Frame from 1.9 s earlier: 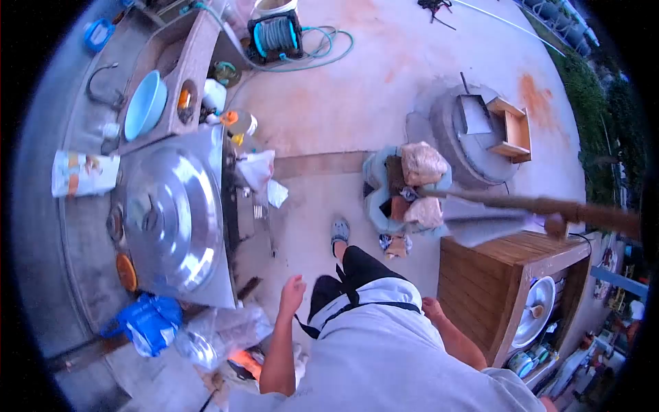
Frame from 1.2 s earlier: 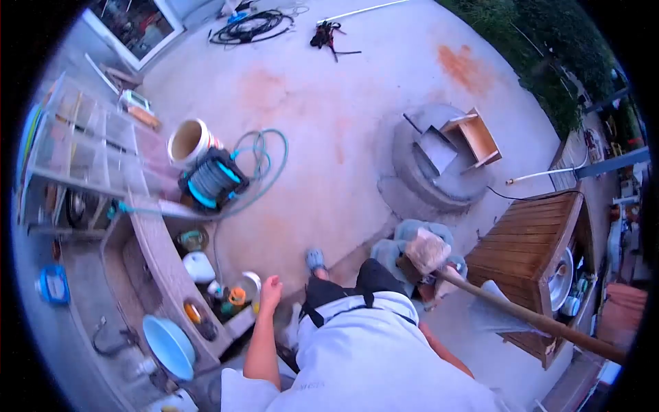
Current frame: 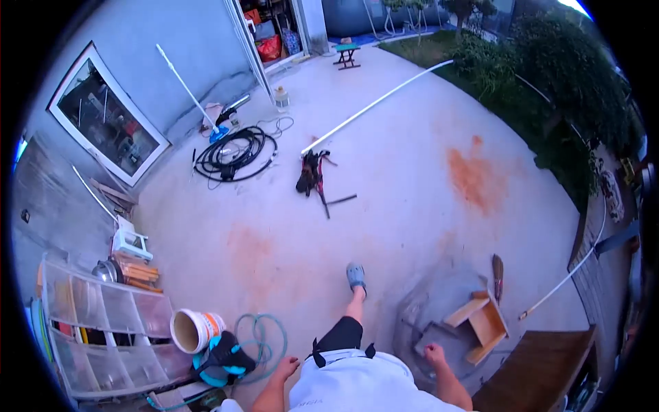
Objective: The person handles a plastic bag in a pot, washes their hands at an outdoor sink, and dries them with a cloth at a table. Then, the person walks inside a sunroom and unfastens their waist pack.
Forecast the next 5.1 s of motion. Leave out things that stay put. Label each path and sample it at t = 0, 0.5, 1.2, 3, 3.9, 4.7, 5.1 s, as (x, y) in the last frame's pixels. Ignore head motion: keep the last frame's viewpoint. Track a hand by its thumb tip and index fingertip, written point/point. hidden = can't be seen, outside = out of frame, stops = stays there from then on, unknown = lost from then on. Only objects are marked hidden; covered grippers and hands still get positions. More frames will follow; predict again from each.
cream power strip with white cord: hidden (299, 61) (299, 61) (299, 61) (299, 61) (294, 63) (287, 50)
left hand: (299, 362)/(296, 358) (338, 189)/(337, 189) (335, 150)/(333, 153) (289, 50)/(289, 52) (279, 55)/(278, 58) (285, 66)/(286, 67) (270, 53)/(270, 54)
right hand: (425, 350)/(424, 349) (434, 262)/(434, 264) (430, 120)/(429, 121) (342, 38)/(343, 39) (297, 41)/(297, 41) (295, 59)/(294, 59) (290, 49)/(288, 47)

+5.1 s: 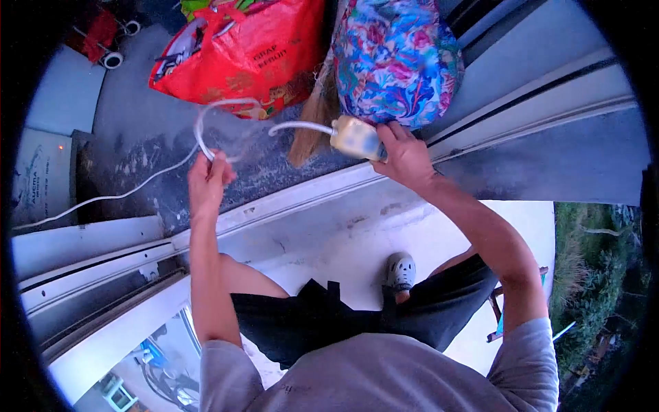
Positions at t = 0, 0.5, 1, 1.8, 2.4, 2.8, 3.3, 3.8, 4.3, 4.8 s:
cream power strip with white cord: (362, 140) (364, 153) (371, 146) (383, 150) stops
left hand: (231, 160)/(231, 161) (246, 164)/(242, 164) (294, 191)/(285, 189) (329, 214)/(328, 197) outside outside outside outside outside outside
right hand: (381, 162)/(383, 136) (363, 156)/(356, 143) (378, 146)/(370, 133) (402, 191)/(394, 170) (581, 326)/(577, 315) (563, 401)/(562, 394) outside (562, 395)/(559, 393) (554, 395)/(553, 393) (548, 410)/(546, 408)

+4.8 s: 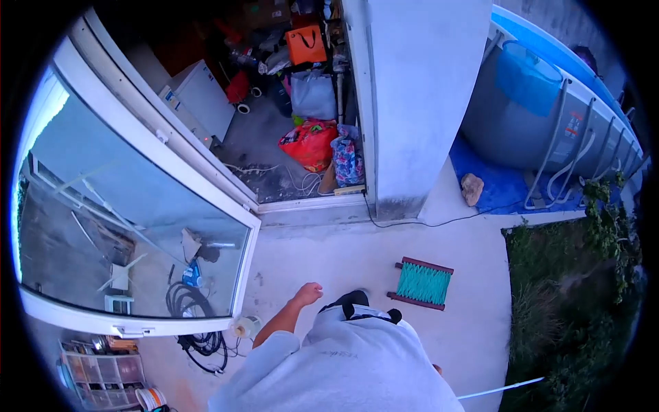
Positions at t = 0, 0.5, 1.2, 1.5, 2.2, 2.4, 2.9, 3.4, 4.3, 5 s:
left hand: (321, 295)/(320, 292) (316, 280)/(316, 279) (323, 255)/(327, 253) (314, 257)/(319, 254) (360, 258)/(363, 255) (383, 263)/(386, 259) (412, 295)/(414, 294) (482, 281)/(483, 280) (510, 311)/(509, 312) (500, 320)/(499, 320)
right hand: (427, 366)/(427, 365) (420, 354)/(421, 352) (362, 374)/(363, 375) (378, 367)/(380, 366) (338, 390)/(337, 389) (359, 390)/(358, 389) (456, 407)/(457, 405) (418, 399)/(417, 397) (418, 376)/(415, 376) (386, 381)/(385, 379)

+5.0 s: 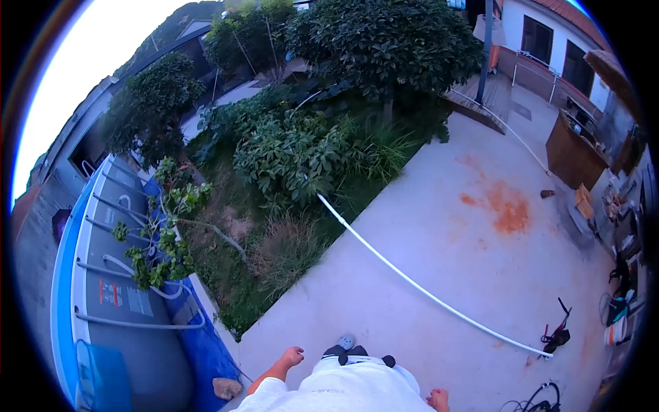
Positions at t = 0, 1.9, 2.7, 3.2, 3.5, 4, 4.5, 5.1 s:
left hand: (301, 358)/(302, 352) (320, 318)/(324, 315) (313, 323)/(317, 319) (312, 322)/(316, 321) (310, 323)/(315, 322) (299, 317)/(304, 315) (305, 318)/(309, 317) (391, 289)/(392, 286)
right hand: (431, 393)/(429, 393) outside (400, 403)/(399, 405) (394, 411)/outside outside outside (390, 411)/(390, 411) (458, 392)/(458, 392)

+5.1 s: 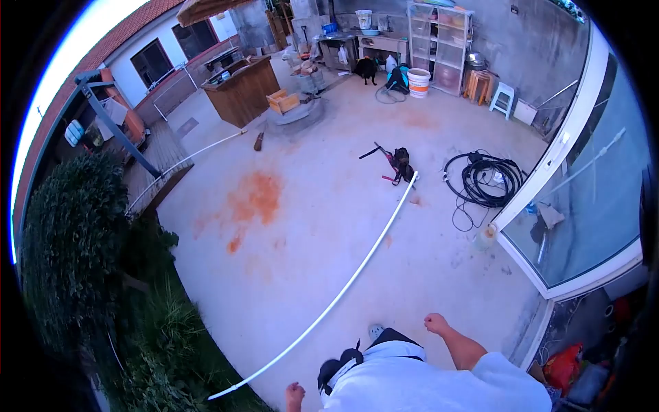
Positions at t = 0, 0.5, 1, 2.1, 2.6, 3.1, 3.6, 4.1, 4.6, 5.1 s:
left hand: (300, 388)/(298, 384) (299, 354)/(301, 352) (267, 233)/(268, 232) (291, 141)/(291, 142) (302, 115)/(303, 116) (307, 95)/(309, 97) (322, 79)/(323, 81) (336, 55)/(336, 56) (338, 55)/(338, 57) (361, 35)/(362, 36)
right hand: (426, 324)/(426, 323) (430, 325)/(430, 325) (386, 241)/(385, 242) (370, 125)/(371, 127) (368, 127)/(368, 128) (373, 91)/(373, 92) (377, 74)/(378, 74) (376, 67)/(376, 67) (382, 46)/(382, 46) (383, 36)/(384, 37)

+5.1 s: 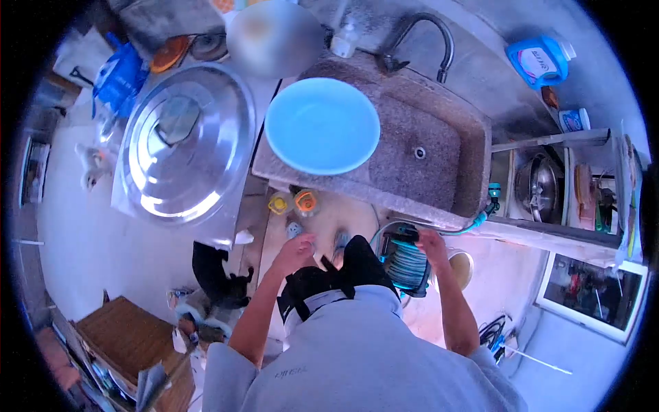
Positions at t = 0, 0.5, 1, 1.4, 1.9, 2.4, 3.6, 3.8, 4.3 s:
left hand: (313, 251)/(315, 239) (398, 176)/(398, 164) (422, 104)/(414, 105) (446, 93)/(444, 102) (440, 86)/(436, 96) (437, 94)/(433, 100) (418, 76)/(441, 84) (412, 81)/(431, 87) (448, 101)/(434, 94)
right hand: (422, 239)/(421, 233) (412, 77)/(415, 62) (423, 89)/(421, 85) (440, 98)/(437, 99) (437, 93)/(431, 91) (438, 90)/(428, 94) (431, 101)/(427, 88) (424, 101)/(423, 94) (429, 94)/(430, 93)

